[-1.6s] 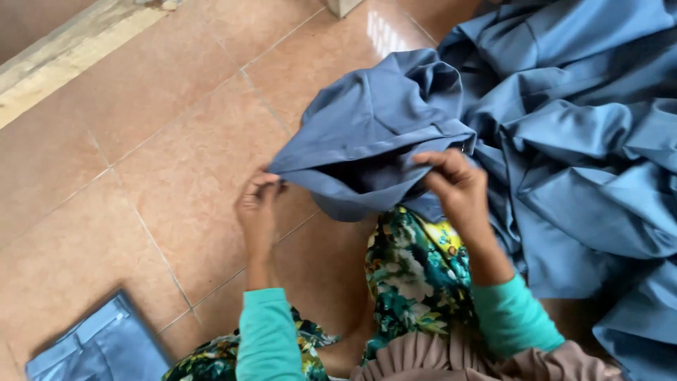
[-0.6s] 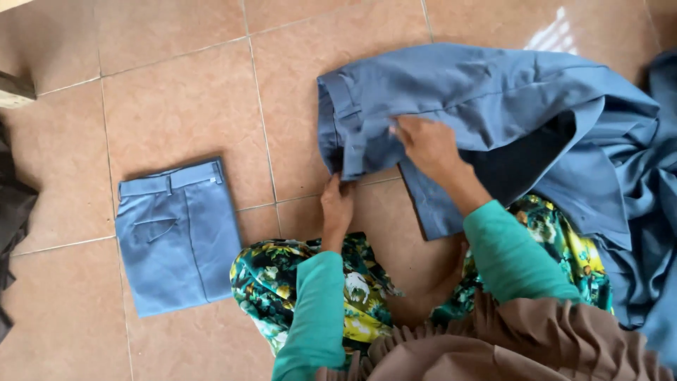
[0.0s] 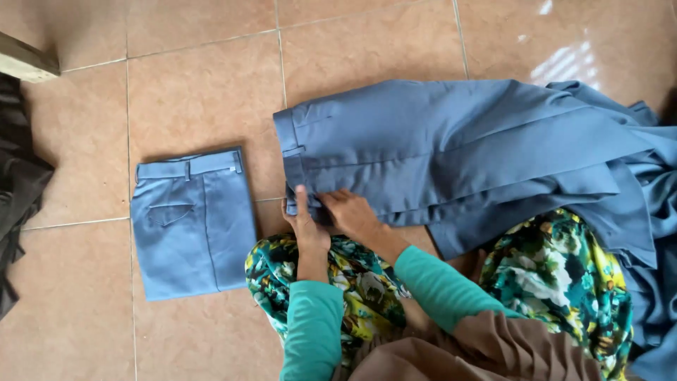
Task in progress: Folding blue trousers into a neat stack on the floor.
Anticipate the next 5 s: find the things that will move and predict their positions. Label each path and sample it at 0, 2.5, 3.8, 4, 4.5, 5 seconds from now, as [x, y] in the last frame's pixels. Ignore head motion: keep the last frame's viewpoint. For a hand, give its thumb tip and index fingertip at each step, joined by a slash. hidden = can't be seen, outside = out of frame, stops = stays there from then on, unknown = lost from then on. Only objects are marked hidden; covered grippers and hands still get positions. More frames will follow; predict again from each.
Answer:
blue trousers: [455, 153] [292, 167] [311, 161] [312, 158] [352, 148] [361, 150]
left hand: [294, 184]/[279, 192] [338, 194]/[335, 182] [339, 204]/[337, 202] [345, 205]/[343, 193] [384, 204]/[384, 193] [405, 184]/[411, 173]
right hand: [324, 202]/[319, 193] [478, 158]/[505, 144] [494, 121]/[503, 109] [477, 133]/[507, 126] [573, 92]/[586, 80] [456, 107]/[474, 57]

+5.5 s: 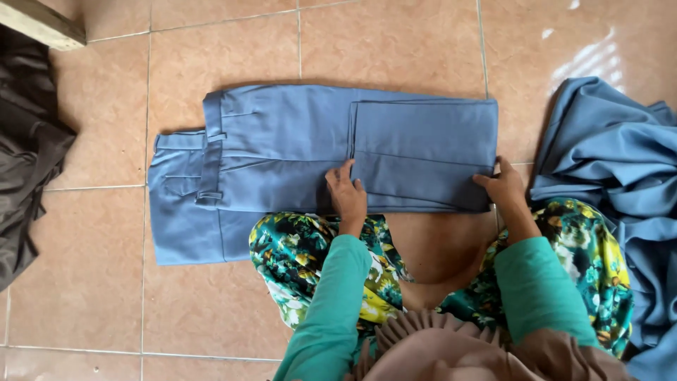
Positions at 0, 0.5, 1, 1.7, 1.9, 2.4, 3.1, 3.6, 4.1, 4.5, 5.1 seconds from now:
blue trousers: [354, 150] [449, 135] [424, 145] [380, 174] [339, 158] [366, 133] [192, 177] [135, 210] [134, 197] [145, 223] [502, 221]
left hand: [357, 179]/[349, 161] [449, 181]/[447, 163] [346, 175]/[331, 180] [359, 180]/[357, 170] [320, 162]/[335, 158] [322, 190]/[331, 187] [193, 193]/[207, 183] [223, 275]/[217, 277] [218, 276]/[196, 288] [195, 304]/[169, 312] unknown
right hand: [477, 174]/[494, 157] [566, 101]/[587, 55] [402, 188]/[409, 155] [407, 223]/[409, 178] [379, 173]/[393, 157] [445, 142]/[430, 144] [364, 90]/[357, 77] [271, 173]/[282, 162] [263, 157]/[276, 129] [249, 195]/[256, 173] [329, 163]/[339, 140]

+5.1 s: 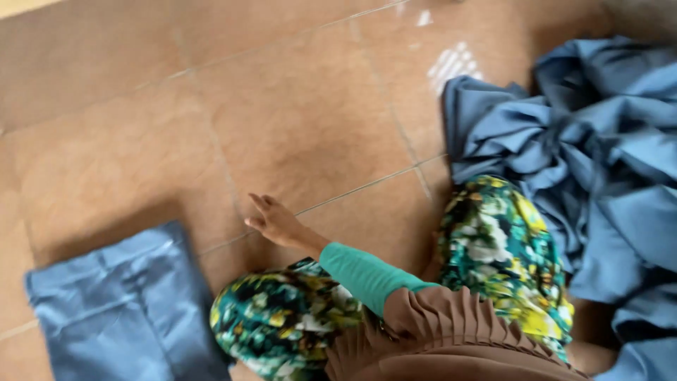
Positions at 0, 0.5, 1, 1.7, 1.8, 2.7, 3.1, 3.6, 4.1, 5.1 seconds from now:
blue trousers: hidden outside outside outside outside [604, 168] [602, 186] [599, 182] [584, 166] [519, 137]
right hand: [244, 222]/[248, 194] [526, 173]/[528, 154] outside outside outside outside [476, 182]/[479, 152] [493, 185]/[489, 192] [506, 173]/[514, 175] [492, 190]/[508, 174]

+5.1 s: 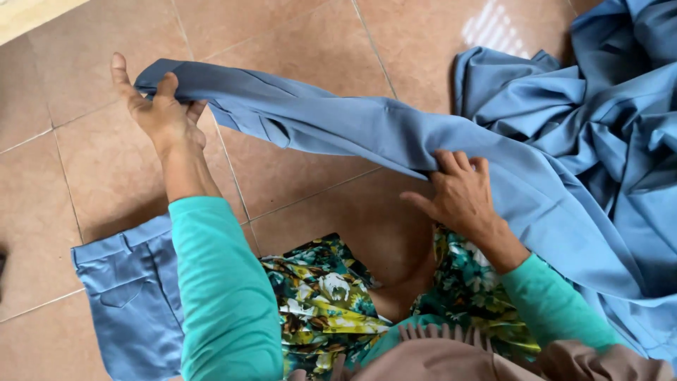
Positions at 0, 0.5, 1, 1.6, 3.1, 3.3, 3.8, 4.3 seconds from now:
blue trousers: [423, 143] [424, 34] [355, 181] [298, 148] [278, 154] [276, 161] [276, 173] [350, 146]
left hand: [170, 79]/[118, 58] [14, 40]/[40, 25] [169, 216]/[151, 215] [185, 175]/[196, 138] [245, 198]/[247, 192] [263, 218]/[264, 216] [276, 229]/[275, 224] [405, 181]/[394, 158]
right hand: [416, 194]/[438, 177] [546, 62]/[560, 72] [371, 189]/[376, 197] [430, 168]/[421, 161] [402, 104]/[412, 99] [418, 144]/[425, 137] [403, 147]/[417, 135] [533, 63]/[538, 44]

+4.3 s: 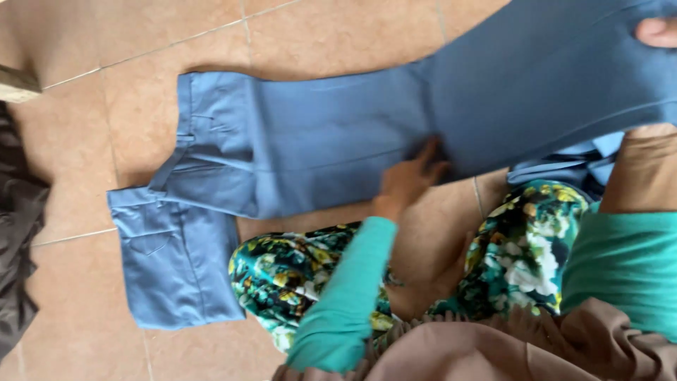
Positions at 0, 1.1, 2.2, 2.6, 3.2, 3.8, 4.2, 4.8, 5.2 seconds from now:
blue trousers: [391, 122] [324, 133] [351, 131] [299, 155] [360, 135] [373, 174] [144, 232] [173, 283] [185, 277]
left hand: [442, 167]/[432, 140] [317, 169]/[315, 148] [306, 184]/[288, 187] [259, 173]/[266, 162] [308, 194]/[301, 198] [308, 204]/[301, 190] [102, 324]/[87, 312] [172, 363]/[154, 373] [201, 352]/[174, 371]
right hand: [626, 57]/[640, 34] [469, 139]/[469, 124] [366, 210]/[366, 161] [362, 210]/[354, 190] [382, 186]/[390, 191] [445, 138]/[444, 136] [205, 137]/[202, 121] [201, 219]/[215, 200] [213, 219]/[222, 200]

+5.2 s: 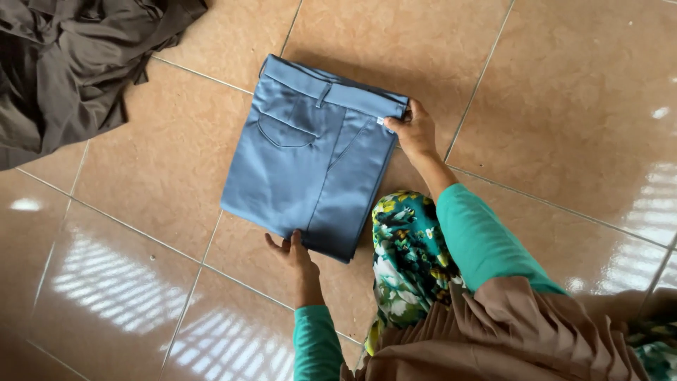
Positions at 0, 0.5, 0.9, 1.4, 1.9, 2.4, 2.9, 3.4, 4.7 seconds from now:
blue trousers: [315, 159] [311, 163] [318, 144] stops
left hand: [296, 233]/[265, 235] [301, 229]/[263, 235] [391, 145]/[365, 121] [494, 121]/[485, 86] outside outside outside outside outside
right hand: [382, 120]/[399, 103] [380, 120]/[401, 95] [417, 111]/[434, 73] [548, 119]/[585, 88] outside outside outside outside outside

